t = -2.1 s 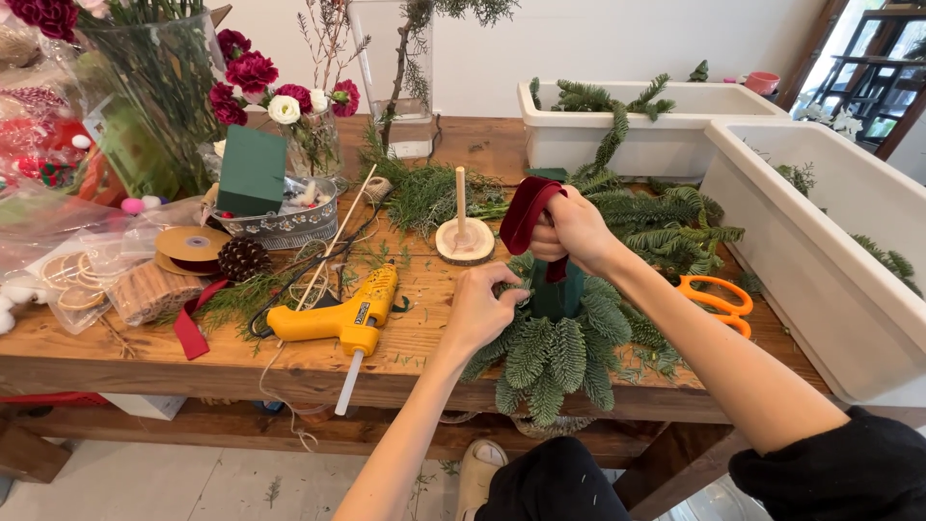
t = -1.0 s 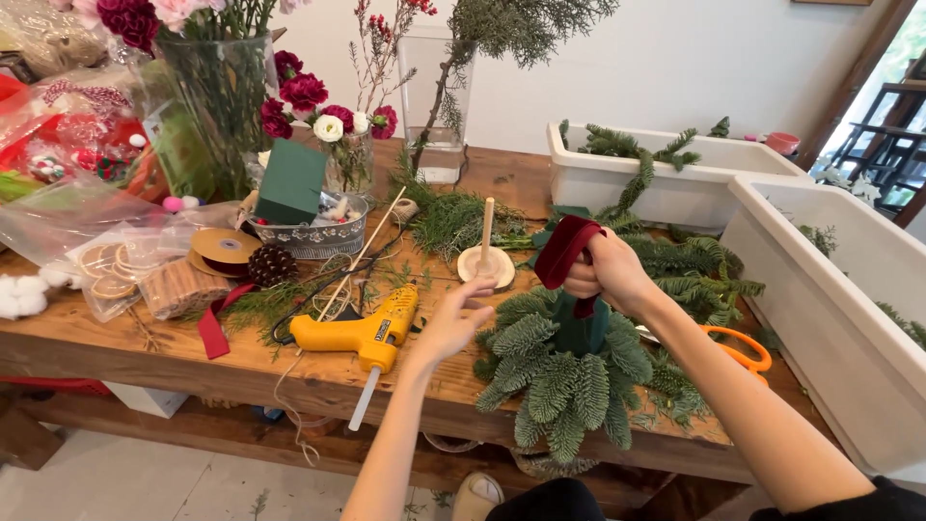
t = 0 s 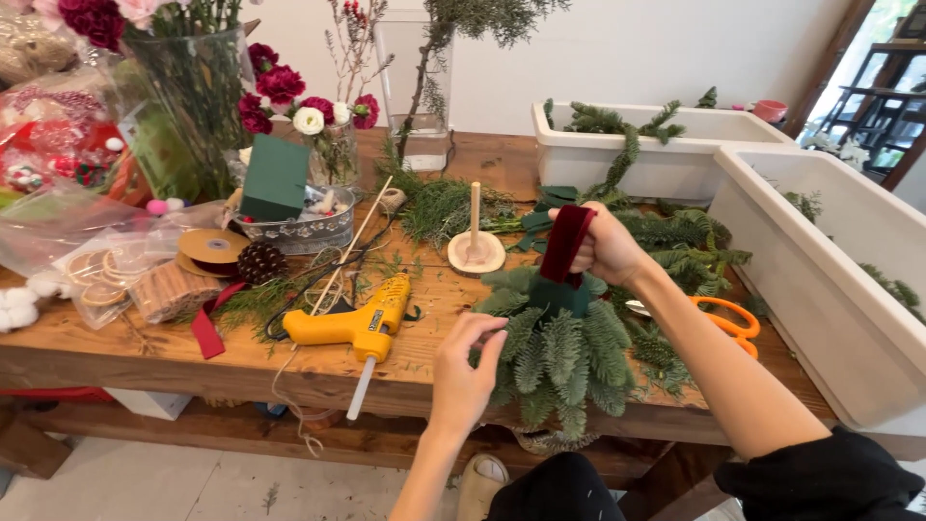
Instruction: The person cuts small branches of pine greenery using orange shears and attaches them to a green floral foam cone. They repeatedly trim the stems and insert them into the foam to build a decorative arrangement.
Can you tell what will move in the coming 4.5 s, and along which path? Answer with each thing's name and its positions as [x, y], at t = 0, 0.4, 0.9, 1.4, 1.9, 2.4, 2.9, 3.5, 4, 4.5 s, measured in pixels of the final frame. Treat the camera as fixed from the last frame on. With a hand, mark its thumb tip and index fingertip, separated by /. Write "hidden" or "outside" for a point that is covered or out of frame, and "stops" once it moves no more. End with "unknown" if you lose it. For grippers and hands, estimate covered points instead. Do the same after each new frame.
small pine sprig: hidden hidden [521, 336] [517, 334] [525, 328] [499, 330] [562, 329] [506, 343] [529, 333] [531, 328]
left hand: [503, 333]/[513, 323] [525, 332]/[524, 322] [543, 341]/[526, 319] [534, 337]/[526, 324] [542, 331]/[531, 325] [497, 342]/[504, 320] [567, 336]/[556, 330] [508, 351]/[507, 351] [528, 341]/[527, 342] [540, 331]/[535, 327]
right hand: [552, 213]/[592, 239] [556, 223]/[595, 253] [557, 225]/[600, 250] stops

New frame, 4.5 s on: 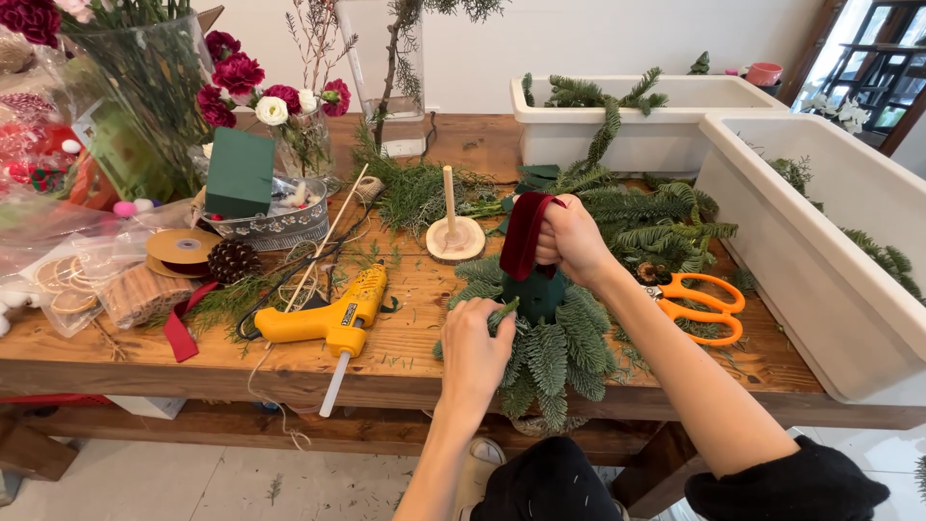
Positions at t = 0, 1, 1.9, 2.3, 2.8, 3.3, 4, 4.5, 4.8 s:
green foam cone with pine greenery and red ribbon: [537, 305] [536, 303] [534, 302] [537, 302] [533, 302] [519, 296] stops
small pine sprig: [501, 314] [501, 299] [499, 305] [505, 301] [401, 327] [443, 319] [481, 304] [485, 304] [490, 305]
left hand: [510, 317]/[506, 313] [518, 303]/[507, 299] [507, 307]/[503, 308] [513, 300]/[509, 301] [423, 320]/[417, 305] [458, 321]/[452, 300] [494, 301]/[491, 294] [497, 296]/[496, 290] [499, 301]/[497, 299]
right hand: [522, 210]/[564, 232] [521, 209]/[565, 229] [524, 211]/[564, 233] [524, 213]/[566, 233] [524, 208]/[565, 232] [516, 186]/[537, 227] [511, 191]/[534, 229] stops

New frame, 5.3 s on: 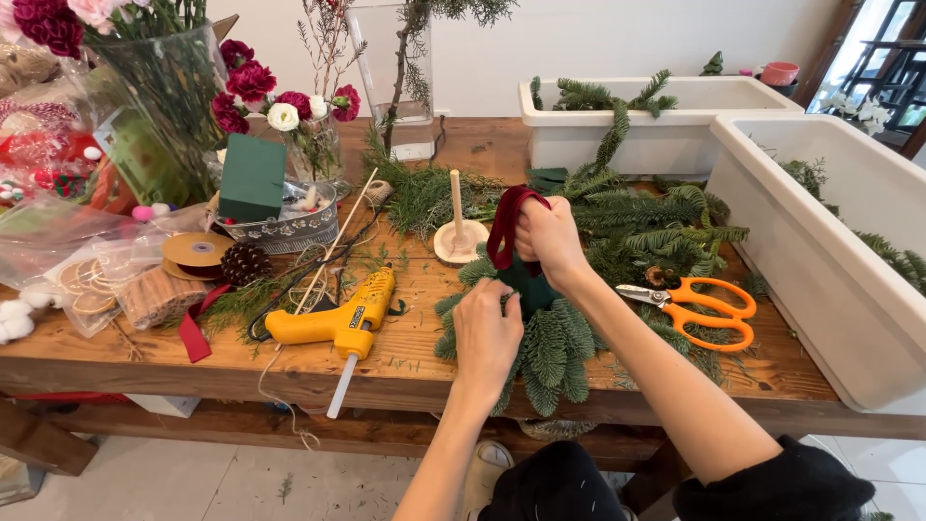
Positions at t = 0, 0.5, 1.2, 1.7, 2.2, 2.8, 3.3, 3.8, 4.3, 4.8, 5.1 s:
small pine sprig: [506, 300] [490, 318] hidden hidden hidden hidden hidden hidden hidden hidden hidden
left hand: [511, 296]/[511, 293] [453, 310]/[456, 306] [509, 303]/[505, 302] [513, 299]/[512, 302] [516, 297]/[517, 300] [505, 319]/[490, 301] [501, 314]/[501, 315] [505, 305]/[505, 309] [506, 305]/[507, 308] [511, 300]/[511, 300] [511, 301]/[513, 300]

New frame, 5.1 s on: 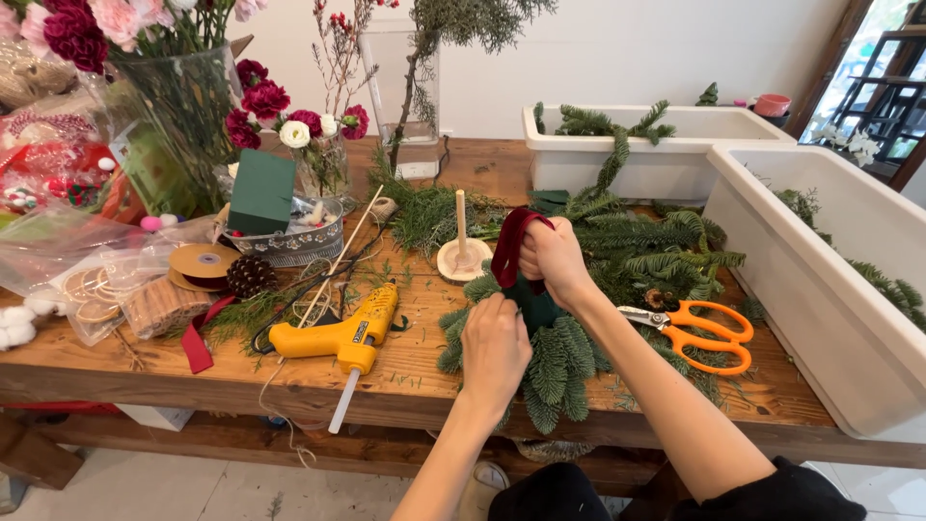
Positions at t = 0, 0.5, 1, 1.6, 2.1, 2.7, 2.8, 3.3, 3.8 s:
green foam cone with pine greenery and red ribbon: [535, 317] [535, 317] [533, 316] [536, 318] [531, 319] [525, 321] [521, 323] [521, 329] [529, 334]
left hand: [514, 318]/[515, 316] [509, 318]/[507, 319] [511, 315]/[512, 316] [509, 326]/[500, 314] [499, 345]/[502, 339] [456, 365]/[445, 341] [486, 359]/[451, 322] [524, 365]/[458, 314] [488, 271]/[494, 236]
right hand: [516, 225]/[546, 253] [516, 221]/[546, 254] [515, 224]/[545, 254] [516, 222]/[550, 253] [532, 229]/[526, 243] [509, 212]/[550, 240] [508, 218]/[549, 244] [563, 274]/[559, 231] [626, 400]/[617, 371]

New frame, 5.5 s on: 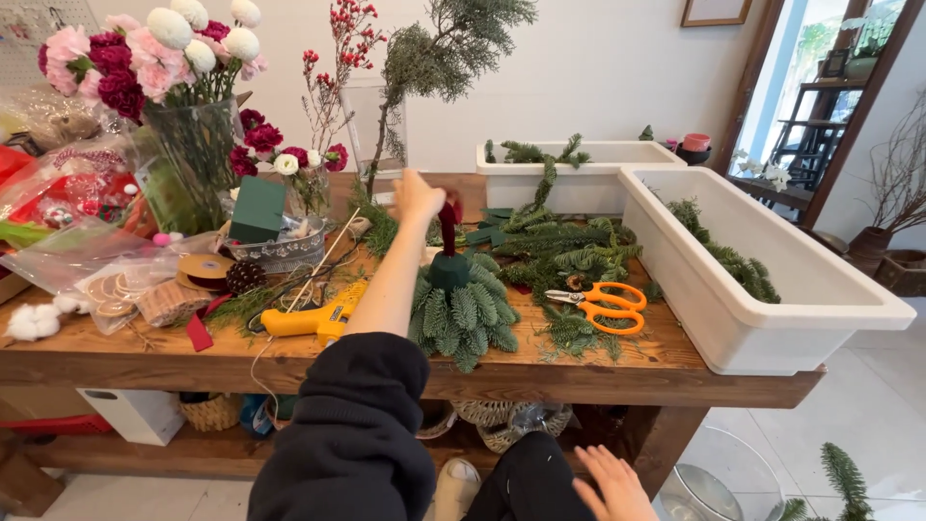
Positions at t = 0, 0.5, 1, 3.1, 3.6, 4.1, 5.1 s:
orange shears: [603, 304] [603, 304] [603, 304] [603, 304] [603, 304] [603, 304] [623, 297]
left hand: [437, 199]/[424, 180] [459, 227]/[457, 227] [458, 211]/[454, 214] [448, 249]/[452, 220] [466, 232]/[462, 226] [465, 240]/[469, 225] [427, 240]/[427, 245]
right hand: [570, 484]/[572, 452] [508, 502]/[511, 489] outside/[512, 518] unknown

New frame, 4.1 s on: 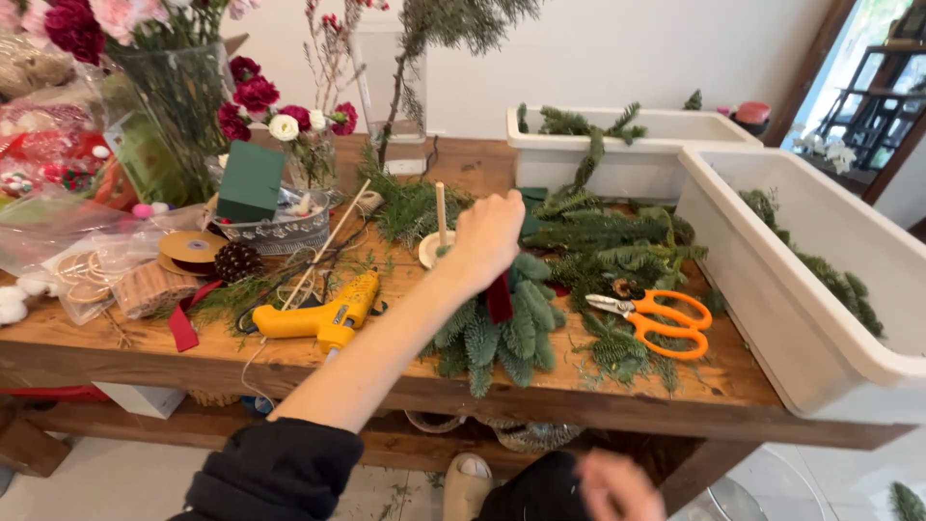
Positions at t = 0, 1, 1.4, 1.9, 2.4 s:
orange shears: [658, 317] [683, 310] [686, 326] [689, 352] [689, 352]
left hand: [500, 236]/[505, 218] [457, 242]/[455, 246] [486, 323]/[489, 304] [508, 358]/[494, 304] [502, 338]/[493, 299]
right hand: [605, 457]/[597, 446] [682, 329]/[687, 291] [681, 338]/[690, 302] [523, 373]/[540, 340] [545, 347]/[539, 334]

